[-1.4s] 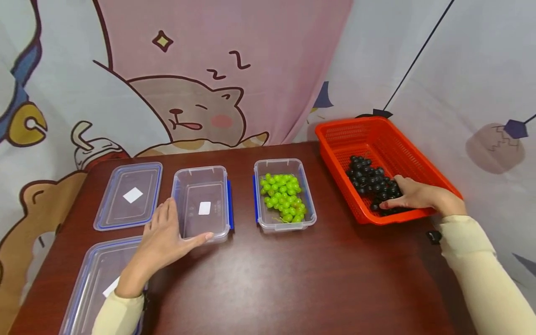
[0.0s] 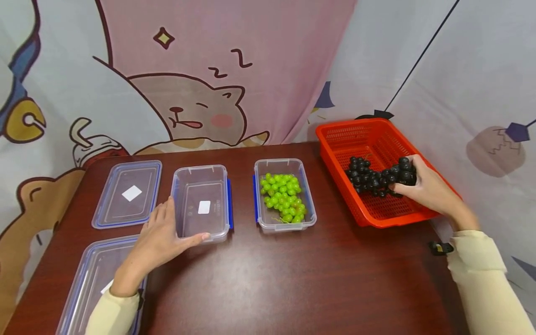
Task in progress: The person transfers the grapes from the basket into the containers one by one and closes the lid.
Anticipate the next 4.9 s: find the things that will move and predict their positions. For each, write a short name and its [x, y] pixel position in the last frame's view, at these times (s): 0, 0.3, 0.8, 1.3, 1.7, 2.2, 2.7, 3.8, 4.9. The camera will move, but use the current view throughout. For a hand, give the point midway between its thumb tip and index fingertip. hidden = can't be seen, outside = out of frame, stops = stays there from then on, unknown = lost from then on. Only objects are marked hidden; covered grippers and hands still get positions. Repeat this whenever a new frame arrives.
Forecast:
bunch of black grapes: [395, 176] [393, 176] [395, 167] [384, 167] [379, 164] [363, 161] [345, 164] [294, 168] [259, 173]
right hand: [403, 177] [400, 176] [399, 168] [389, 167] [384, 164] [370, 158] [352, 161] [302, 165] [266, 171]

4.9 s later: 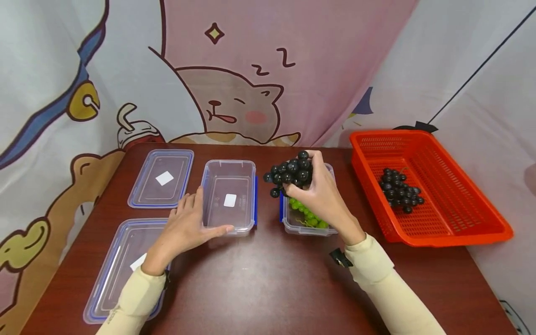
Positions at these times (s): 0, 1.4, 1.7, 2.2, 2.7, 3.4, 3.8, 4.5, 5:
bunch of black grapes: [291, 173] [245, 187] [239, 191] [232, 196] [227, 202] [223, 205] stops
right hand: [298, 171] [252, 187] [246, 189] [239, 195] [234, 201] [229, 201] [228, 208] [232, 200] [248, 192]

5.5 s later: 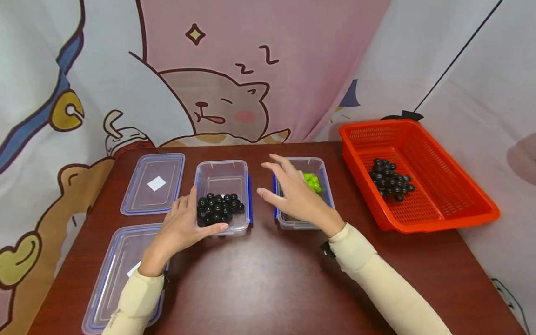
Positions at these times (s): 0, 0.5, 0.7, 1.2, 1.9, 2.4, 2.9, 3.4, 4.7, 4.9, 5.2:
bunch of black grapes: [390, 180] [390, 180] [390, 180] [390, 180] [390, 180] [390, 180] [390, 180] [381, 175] stops
right hand: [265, 177] [299, 164] [312, 162] [336, 160] [356, 160] [373, 158] [382, 155] [386, 157] [388, 174] stops

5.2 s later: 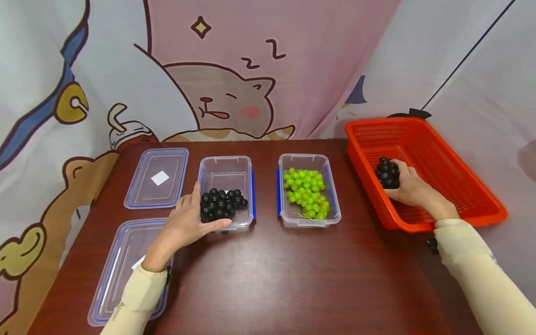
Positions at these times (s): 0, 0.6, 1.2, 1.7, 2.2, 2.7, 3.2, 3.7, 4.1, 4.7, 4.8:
bunch of black grapes: [389, 174] [389, 174] [390, 169] [391, 167] [393, 163] [393, 160] [384, 159] [368, 159] [350, 161] [315, 161] [312, 161]
right hand: [393, 176] [394, 177] [396, 172] [399, 168] [402, 162] [403, 155] [399, 153] [389, 151] [376, 148] [354, 146] [351, 146]

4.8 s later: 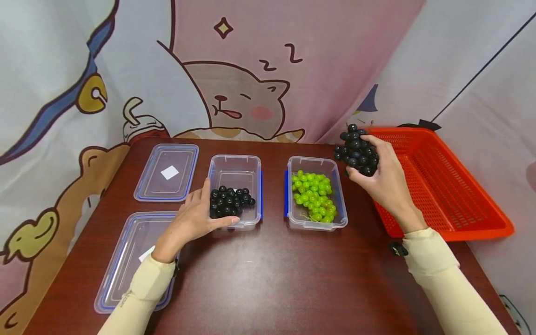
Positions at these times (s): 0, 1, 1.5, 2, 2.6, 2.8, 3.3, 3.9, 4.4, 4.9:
bunch of black grapes: [358, 152] [318, 153] [307, 155] [293, 157] [283, 158] [280, 159] [270, 161] [257, 164] [246, 166] [240, 169]
right hand: [362, 152] [321, 155] [310, 157] [297, 158] [287, 160] [284, 161] [274, 163] [262, 164] [251, 166] [245, 169]

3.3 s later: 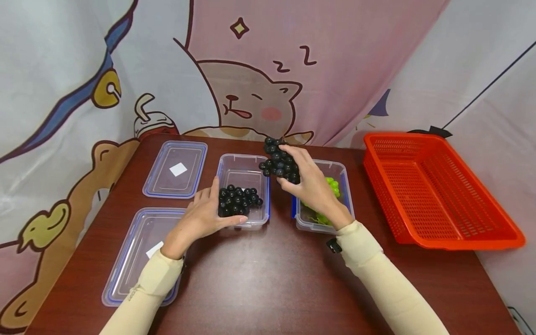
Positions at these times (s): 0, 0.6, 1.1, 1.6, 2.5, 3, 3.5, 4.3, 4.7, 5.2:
bunch of black grapes: [281, 162] [268, 164] [257, 166] [250, 168] [241, 170] stops
right hand: [284, 164] [273, 165] [262, 166] [255, 169] [246, 171] [240, 175] [240, 176] [264, 174] [266, 177] [249, 160]

